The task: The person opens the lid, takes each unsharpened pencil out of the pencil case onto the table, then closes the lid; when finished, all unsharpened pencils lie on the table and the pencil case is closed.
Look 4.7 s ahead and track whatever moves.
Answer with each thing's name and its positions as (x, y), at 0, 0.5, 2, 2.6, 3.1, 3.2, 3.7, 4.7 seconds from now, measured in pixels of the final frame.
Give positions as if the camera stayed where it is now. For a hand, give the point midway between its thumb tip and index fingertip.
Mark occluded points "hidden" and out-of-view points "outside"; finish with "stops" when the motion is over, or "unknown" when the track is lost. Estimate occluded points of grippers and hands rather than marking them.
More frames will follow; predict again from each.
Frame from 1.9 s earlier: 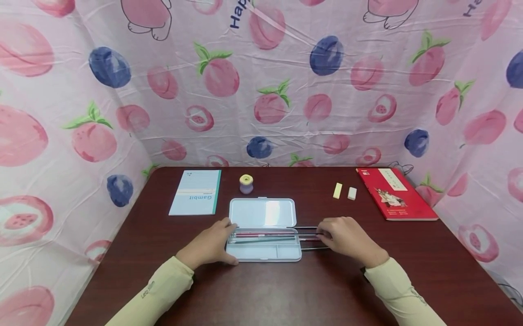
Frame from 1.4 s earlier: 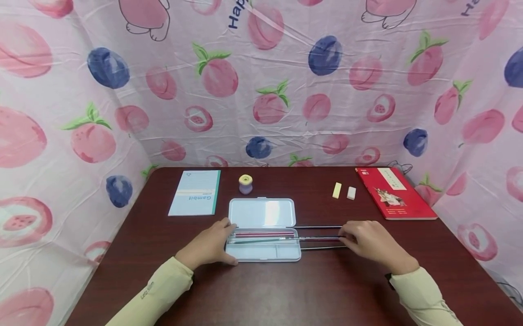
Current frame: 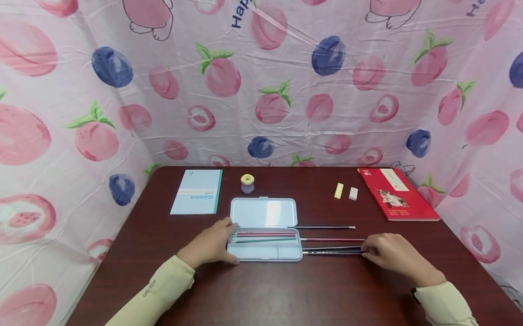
right hand: (368, 257) (366, 257) (296, 234) (293, 239) (293, 239) stops

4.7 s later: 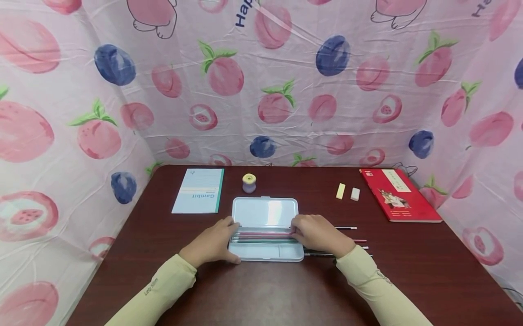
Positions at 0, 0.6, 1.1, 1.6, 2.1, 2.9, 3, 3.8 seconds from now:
red pencil: (268, 235) (281, 237) (308, 241) (330, 253) (337, 261) stops
right hand: (298, 236) (314, 240) (342, 245) (362, 255) (370, 261) (363, 255) (357, 248) (297, 233)

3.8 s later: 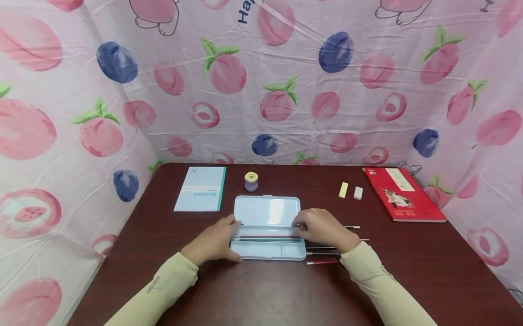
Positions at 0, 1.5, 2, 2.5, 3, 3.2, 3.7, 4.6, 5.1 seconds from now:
pink pencil: (268, 236) (268, 237) (268, 237) (268, 236) (270, 235) (276, 234) (307, 228) (334, 218) (326, 214)
right hand: (299, 232) (293, 239) (294, 239) (294, 237) (299, 237) (306, 237) (337, 233) (365, 224) (352, 217)

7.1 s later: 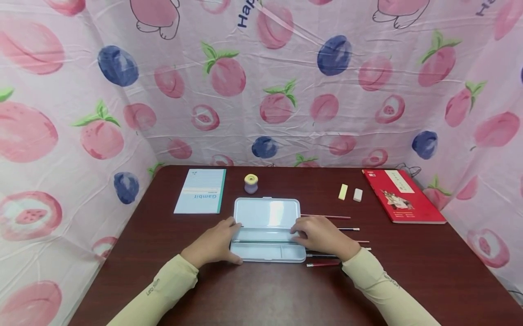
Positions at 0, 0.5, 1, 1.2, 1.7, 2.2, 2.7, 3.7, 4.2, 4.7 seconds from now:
green pencil: (266, 242) (266, 241) (266, 241) (266, 240) (268, 239) (278, 237) (304, 243) (336, 273) stops
right hand: (296, 238) (296, 239) (297, 240) (297, 241) (297, 239) (308, 238) (337, 247) (372, 276) (370, 278) (361, 261)

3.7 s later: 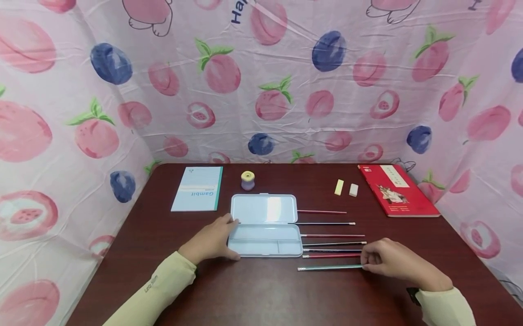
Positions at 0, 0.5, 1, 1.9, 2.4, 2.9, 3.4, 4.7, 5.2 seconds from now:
blue and black striped pencil: hidden hidden hidden hidden hidden (263, 239) (264, 238) (326, 255) (332, 277)
right hand: (367, 269) (365, 272) (357, 255) (290, 243) (289, 242) (291, 241) (292, 241) (358, 261) (364, 280)

